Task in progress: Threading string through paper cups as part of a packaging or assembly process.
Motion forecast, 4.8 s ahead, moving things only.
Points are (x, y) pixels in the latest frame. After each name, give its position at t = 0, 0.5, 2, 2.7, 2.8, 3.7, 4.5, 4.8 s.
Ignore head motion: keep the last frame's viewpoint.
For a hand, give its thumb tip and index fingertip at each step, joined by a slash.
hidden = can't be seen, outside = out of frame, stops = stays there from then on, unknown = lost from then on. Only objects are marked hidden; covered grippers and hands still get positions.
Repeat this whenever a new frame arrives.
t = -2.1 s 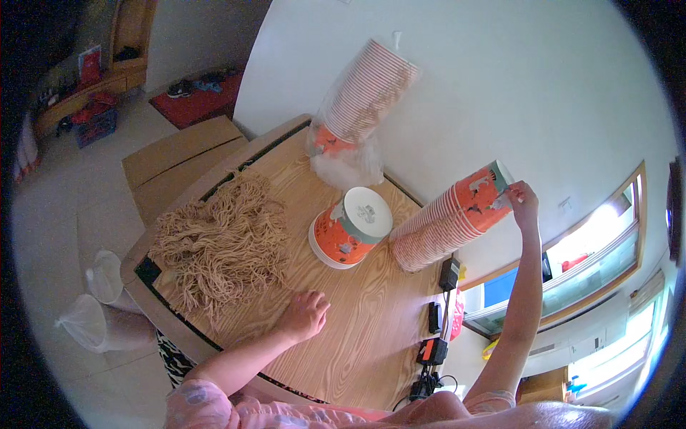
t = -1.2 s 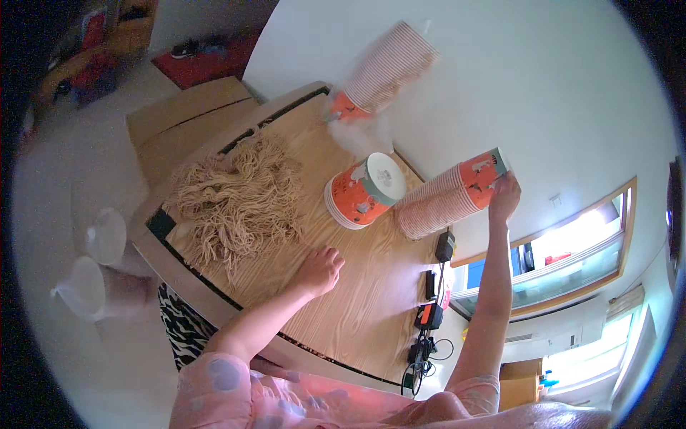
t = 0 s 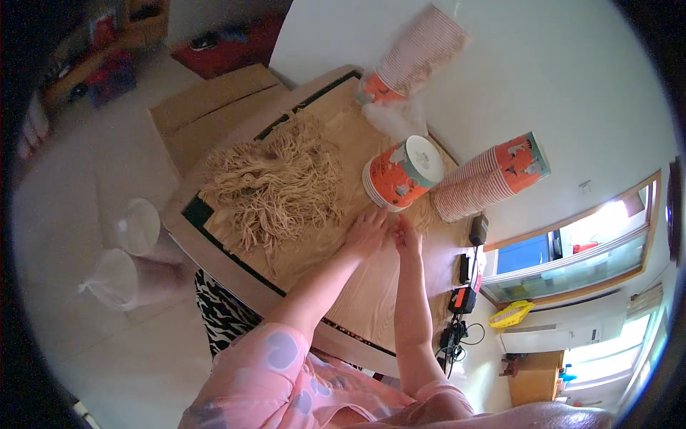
orange and green paper cup: (407, 169) (407, 169) (407, 166) (411, 170) (404, 171) (415, 201) (416, 222) (349, 348)
short stack of orange paper cups: (391, 180) (391, 180) (391, 180) (395, 180) (388, 181) (394, 218) (409, 187) (409, 187)
left hand: (382, 233)/(384, 218) (387, 229)/(390, 213) (389, 232)/(391, 213) (389, 232)/(392, 213) (385, 231)/(390, 213) (377, 190)/(373, 188) (394, 180)/(397, 181) (379, 263)/(380, 274)
right hand: (403, 216)/(400, 215) (400, 212)/(394, 206) (403, 204)/(400, 207) (412, 203)/(406, 202) (411, 199)/(406, 199) (423, 230)/(419, 232) (462, 233)/(462, 226) (379, 309)/(381, 311)

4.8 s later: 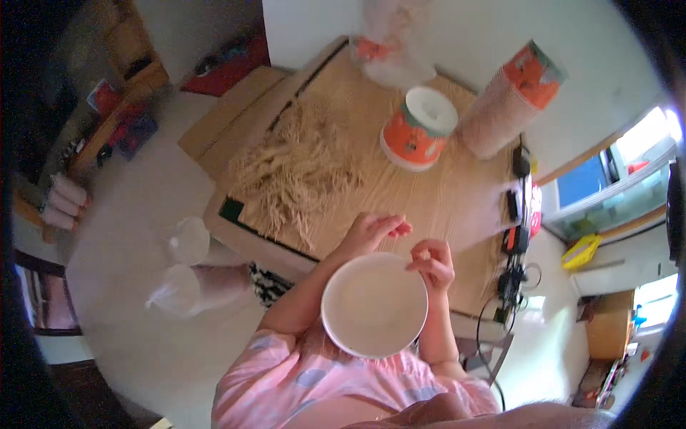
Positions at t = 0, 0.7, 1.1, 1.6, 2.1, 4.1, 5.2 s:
orange and green paper cup: (375, 305) (405, 264) (412, 251) stops
piece of tan string: hidden hidden hidden hidden (324, 134) (380, 245) (411, 289)
left hand: (398, 213)/(405, 224) (370, 239)/(372, 220) (363, 230)/(369, 224) (326, 180)/(325, 181) (324, 110)/(321, 110) (369, 251)/(370, 245) (407, 298)/(415, 277)
right hand: (408, 261)/(410, 263) (418, 306)/(416, 307) (417, 298)/(411, 293) (419, 315)/(412, 313) (412, 316)/(406, 314) (389, 250)/(394, 247) (412, 287)/(415, 286)

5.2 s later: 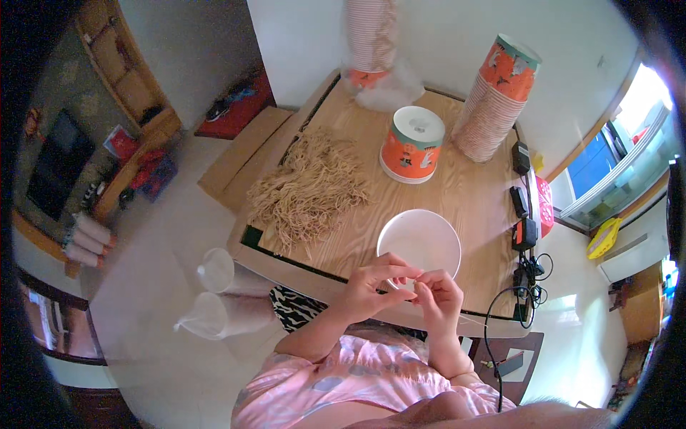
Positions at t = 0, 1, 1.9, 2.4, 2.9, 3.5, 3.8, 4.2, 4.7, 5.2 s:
piece of tan string: (416, 285) (415, 283) (419, 285) (420, 296) (416, 298) (417, 297) (418, 297) (417, 300) (412, 280) (406, 279)
left hand: (411, 293)/(417, 273) (415, 287)/(411, 275) (411, 288)/(410, 285) (409, 289)/(413, 281) (406, 288)/(408, 284) (407, 289)/(409, 285) (408, 291)/(411, 284) (409, 292)/(411, 287) (405, 279)/(404, 277) (409, 218)/(405, 194)
right hand: (417, 284)/(420, 283) (420, 283)/(420, 286) (435, 281)/(432, 275) (419, 288)/(423, 288) (427, 285)/(435, 283) (424, 289)/(428, 284) (427, 289)/(430, 287) (424, 285)/(424, 286) (414, 279)/(411, 277) (432, 269)/(431, 268)

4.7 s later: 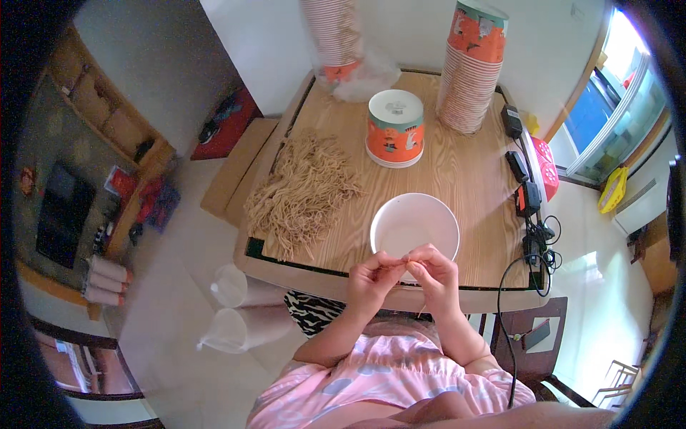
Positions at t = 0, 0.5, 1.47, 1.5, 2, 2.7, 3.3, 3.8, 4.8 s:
orange and green paper cup: (414, 235) (414, 235) (427, 288) (427, 289) (429, 289) (426, 294) (429, 294) (430, 279) (422, 289)
piece of tan string: (408, 266) (403, 266) (407, 267) (407, 267) (408, 267) (409, 263) (409, 261) (396, 235) (422, 229)
left hand: (401, 265)/(401, 264) (398, 203)/(390, 180) (394, 263)/(409, 246) (394, 263)/(410, 246) (395, 264)/(411, 247) (398, 265)/(413, 255) (402, 262)/(407, 258) (386, 228)/(386, 229) (412, 227)/(414, 227)
right hand: (410, 265)/(407, 263) (428, 251)/(427, 250) (415, 259)/(408, 250) (414, 258)/(408, 246) (415, 258)/(409, 247) (410, 265)/(405, 257) (411, 266)/(404, 265) (394, 283)/(394, 274) (432, 229)/(432, 238)

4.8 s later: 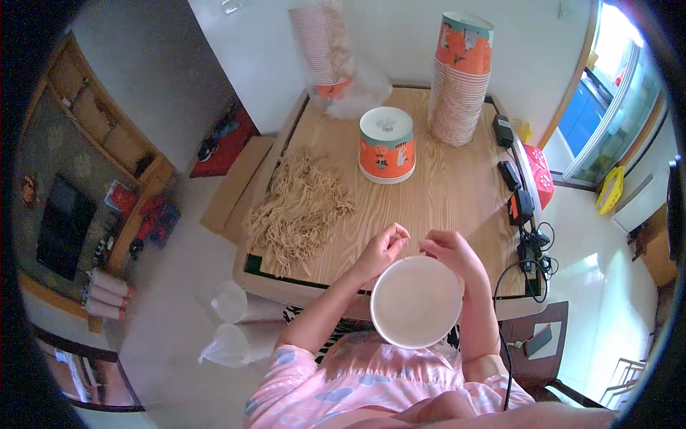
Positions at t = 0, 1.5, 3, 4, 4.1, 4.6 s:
orange and green paper cup: (416, 301) (414, 315) (403, 309) stops
piece of tan string: (414, 242) (412, 257) (404, 259) stops
left hand: (404, 241)/(406, 241) (411, 260)/(411, 261) (402, 259)/(401, 257) (392, 255)/(397, 262) (393, 255)/(397, 261) (399, 258)/(402, 259)
right hand: (423, 242)/(424, 251) (414, 251)/(413, 253) (409, 254)/(408, 257) (400, 264)/(406, 257) stops

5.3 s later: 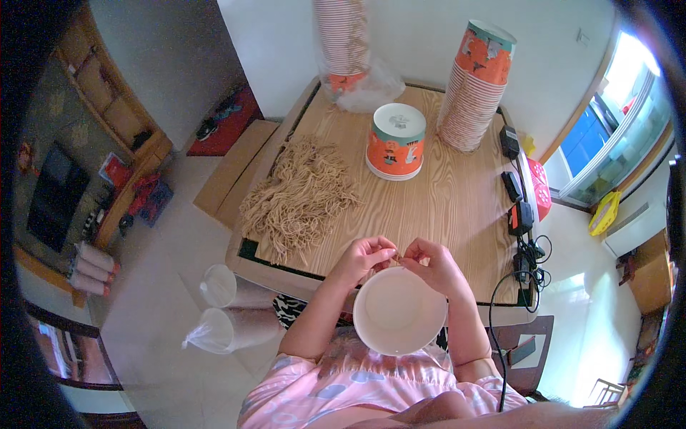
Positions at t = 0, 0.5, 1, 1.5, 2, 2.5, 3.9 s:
orange and green paper cup: (400, 310) (399, 311) (399, 314) (399, 315) (399, 317) (398, 319) (394, 324)
left hand: (391, 251)/(395, 251) (388, 249)/(392, 249) (399, 259)/(401, 255) (394, 264)/(393, 263) (396, 252)/(398, 254) stops

